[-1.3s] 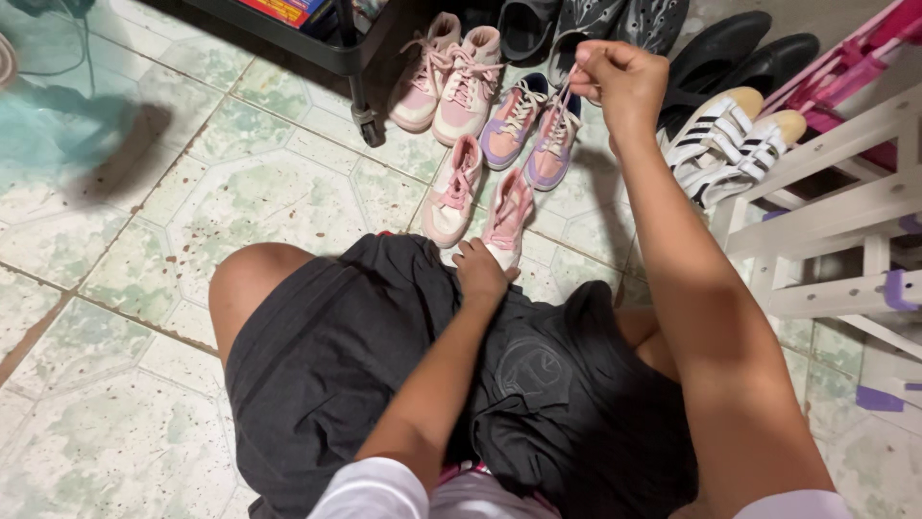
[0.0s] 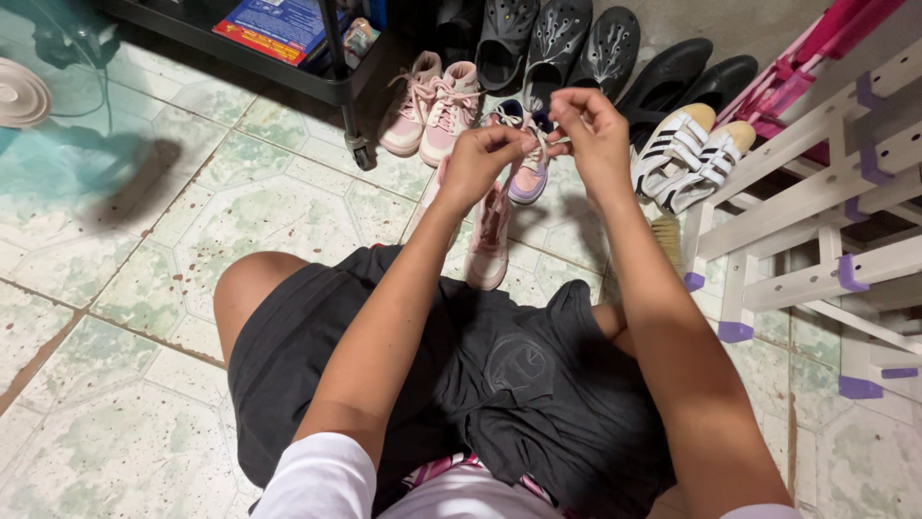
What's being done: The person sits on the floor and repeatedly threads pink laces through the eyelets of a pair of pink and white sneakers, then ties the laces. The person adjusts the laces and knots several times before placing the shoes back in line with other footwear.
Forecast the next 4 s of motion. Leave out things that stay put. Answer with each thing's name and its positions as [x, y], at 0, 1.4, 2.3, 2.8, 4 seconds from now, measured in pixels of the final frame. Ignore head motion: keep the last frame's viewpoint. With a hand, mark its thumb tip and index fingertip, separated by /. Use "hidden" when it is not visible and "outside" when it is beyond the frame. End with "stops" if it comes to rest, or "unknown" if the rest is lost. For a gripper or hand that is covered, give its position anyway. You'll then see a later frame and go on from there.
pink shoelace: [497, 199] [495, 231] stops
left hand: [529, 145]/[533, 144] [367, 149]/[371, 143] [475, 226]/[470, 227] [472, 229]/[467, 227] [479, 210]/[473, 197]
right hand: [554, 111]/[552, 105] [653, 196]/[652, 191] [523, 237]/[519, 234] [514, 240]/[512, 238] [515, 217]/[519, 212]

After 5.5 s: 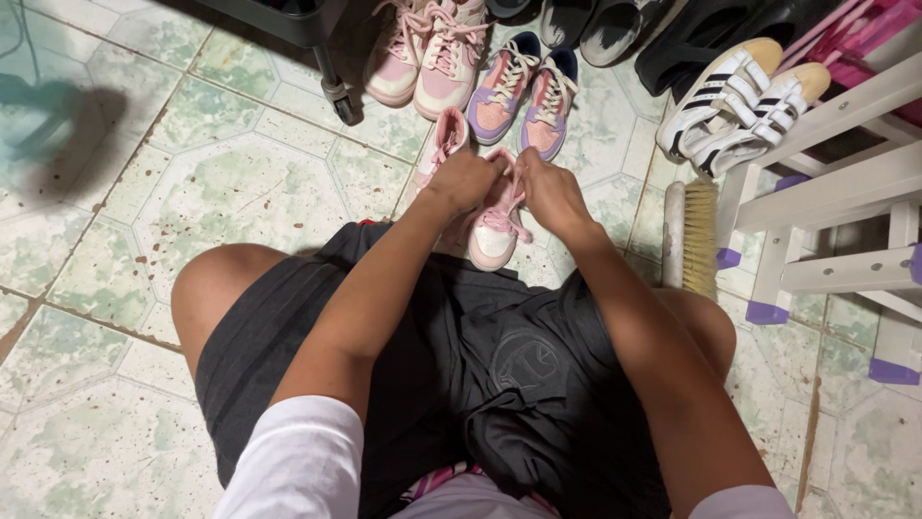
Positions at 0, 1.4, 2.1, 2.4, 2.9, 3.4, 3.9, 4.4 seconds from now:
pink and white sneaker: [497, 216] [497, 216] [494, 214] [497, 191] [500, 191] [500, 198] [516, 203] [501, 221]
pink shoelace: [503, 212] [505, 194] [506, 188] [505, 175] [509, 173] [511, 179] [527, 158] [521, 183]
left hand: [493, 179]/[498, 166] [523, 129]/[518, 120] [507, 174]/[474, 154] [518, 234]/[464, 191] [513, 241]/[475, 203] [512, 248]/[458, 192] [516, 173]/[506, 147] [535, 124]/[537, 119]
right hand: [523, 170]/[526, 168] [531, 143]/[527, 140] [542, 116]/[539, 109] [536, 102]/[535, 93] [554, 83]/[552, 77] [552, 80]/[549, 72] [554, 93]/[552, 82] [568, 107]/[569, 95]

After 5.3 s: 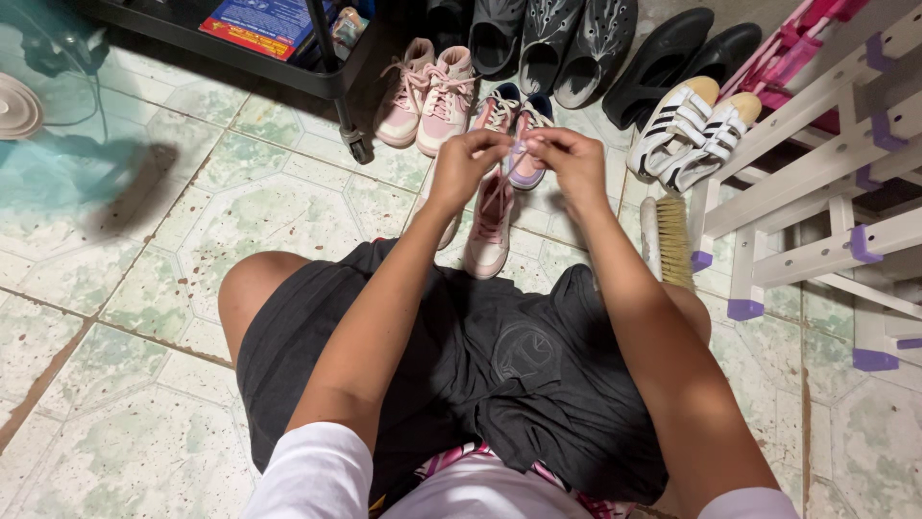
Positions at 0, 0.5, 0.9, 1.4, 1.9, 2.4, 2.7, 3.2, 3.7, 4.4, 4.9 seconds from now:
pink shoelace: [498, 192] [495, 209] [494, 214] [494, 227] [494, 230] [493, 231] [491, 227] [494, 222] [492, 234] [498, 226] [495, 221]
left hand: [505, 149]/[508, 142] [412, 153]/[415, 149] [398, 168]/[401, 164] [469, 206]/[469, 206] [468, 205]/[469, 205] [473, 211]/[475, 210] [472, 204]/[473, 201] [478, 191]/[478, 178] [495, 192]/[493, 185] [491, 181]/[491, 173] [495, 177]/[494, 175]
right hand: [532, 142]/[530, 133] [618, 181]/[618, 178] [626, 200]/[623, 197] [534, 219]/[530, 217] [520, 224]/[517, 223] [515, 218]/[513, 219] [511, 217]/[513, 213] [512, 197]/[511, 188] [504, 215]/[503, 202] [520, 202]/[516, 196] [519, 173]/[518, 176]

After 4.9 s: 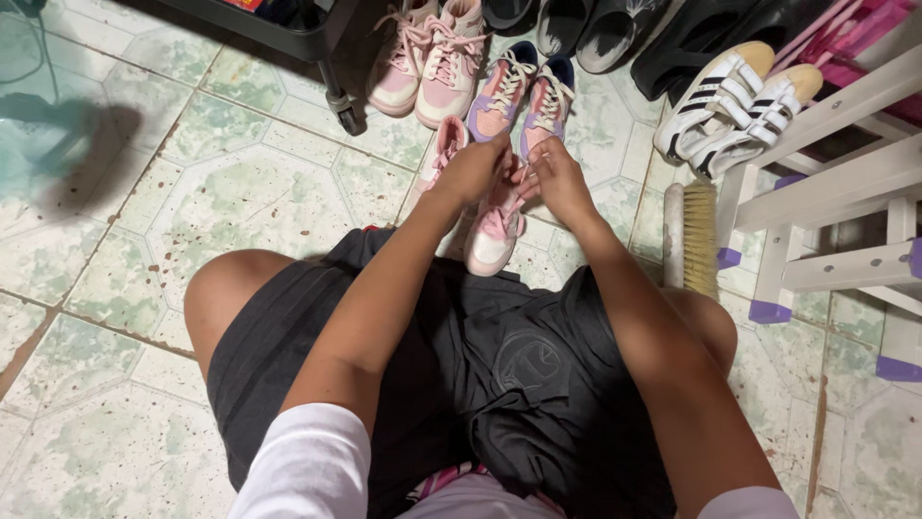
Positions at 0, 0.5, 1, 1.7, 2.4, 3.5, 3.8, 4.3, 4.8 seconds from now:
pink and white sneaker: [496, 223] [497, 219] [496, 202] [501, 196] [502, 197] [497, 217] [497, 219] [498, 218] [496, 209]
pink shoelace: [503, 211] [508, 199] [499, 192] [504, 179] stops
left hand: [505, 159]/[505, 156] [509, 163]/[508, 157] [520, 233]/[465, 180] [502, 239]/[471, 197] [505, 236]/[479, 205] [515, 155]/[518, 147] [525, 162]/[524, 153] [523, 154]/[521, 148] [445, 143]/[443, 135]
right hand: [534, 155]/[532, 159] [516, 179]/[512, 167] [509, 163]/[504, 160] [526, 118]/[520, 116] [527, 106]/[522, 101] [547, 129]/[543, 120] [536, 133]/[533, 113] [528, 149]/[527, 141] [580, 169]/[578, 159]

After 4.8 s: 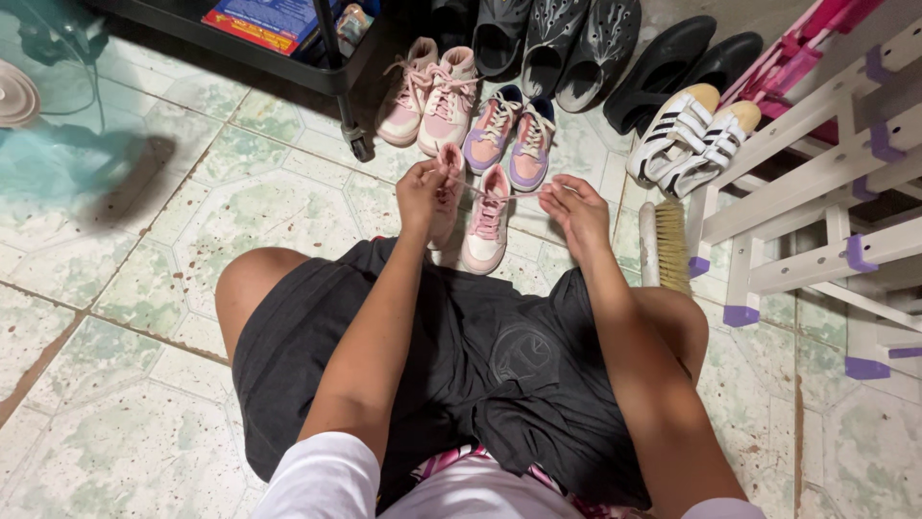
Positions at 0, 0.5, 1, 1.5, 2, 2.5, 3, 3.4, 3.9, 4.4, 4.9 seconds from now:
pink shoelace: [491, 200] [490, 208] [490, 228] [491, 221] [492, 219] [493, 216] [494, 216] [493, 214] stops
left hand: [443, 165]/[441, 159] [425, 185]/[429, 181] [465, 190]/[466, 188] [472, 193]/[472, 197] [479, 194]/[476, 192] [478, 196]/[480, 193] [480, 195]/[479, 179] [494, 199]/[493, 192] [482, 195]/[487, 184] [491, 192]/[489, 191] [484, 184]/[488, 179]
right hand: [557, 187]/[556, 179] [573, 220]/[573, 214] [538, 222]/[535, 217] [520, 221]/[518, 219] [515, 218]/[515, 213] [512, 213]/[520, 207] [510, 207]/[513, 201] [506, 198]/[501, 190] [513, 207]/[505, 198] [510, 199]/[504, 198] [515, 175]/[515, 174]

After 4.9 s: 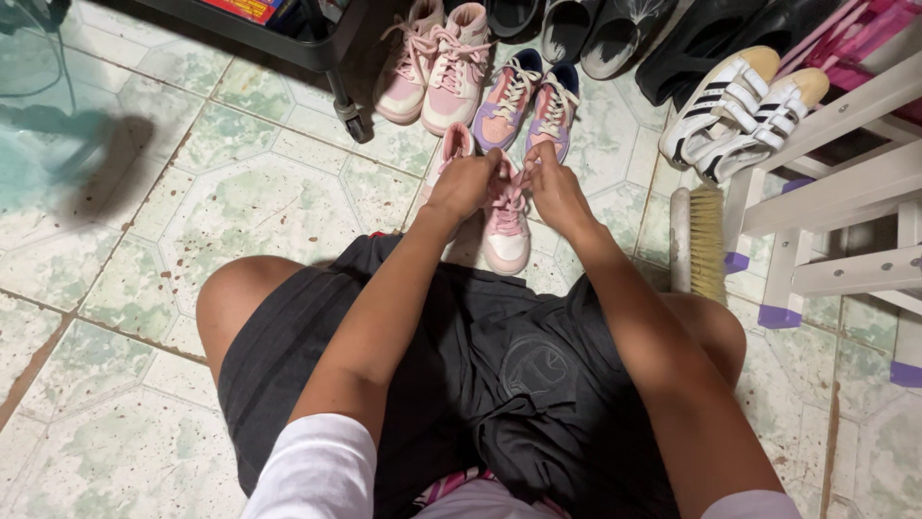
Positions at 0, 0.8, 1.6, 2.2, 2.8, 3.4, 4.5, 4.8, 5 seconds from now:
pink shoelace: [509, 200] [502, 208] [506, 174] [504, 192] [505, 195] [507, 189] [504, 192] stops
left hand: [493, 171]/[497, 164] [498, 151]/[501, 144] [508, 111]/[508, 114] [535, 150]/[533, 149] [533, 148]/[531, 145] [504, 164]/[509, 167] [459, 179]/[452, 173] [454, 179]/[450, 170] [462, 177]/[456, 168]
right hand: [529, 162]/[529, 160] [518, 166]/[520, 165] [545, 151]/[545, 141] [527, 165]/[519, 161] [525, 170]/[514, 174] [524, 186]/[517, 177] [559, 206]/[561, 205] [556, 211]/[561, 210] [546, 212]/[548, 216]

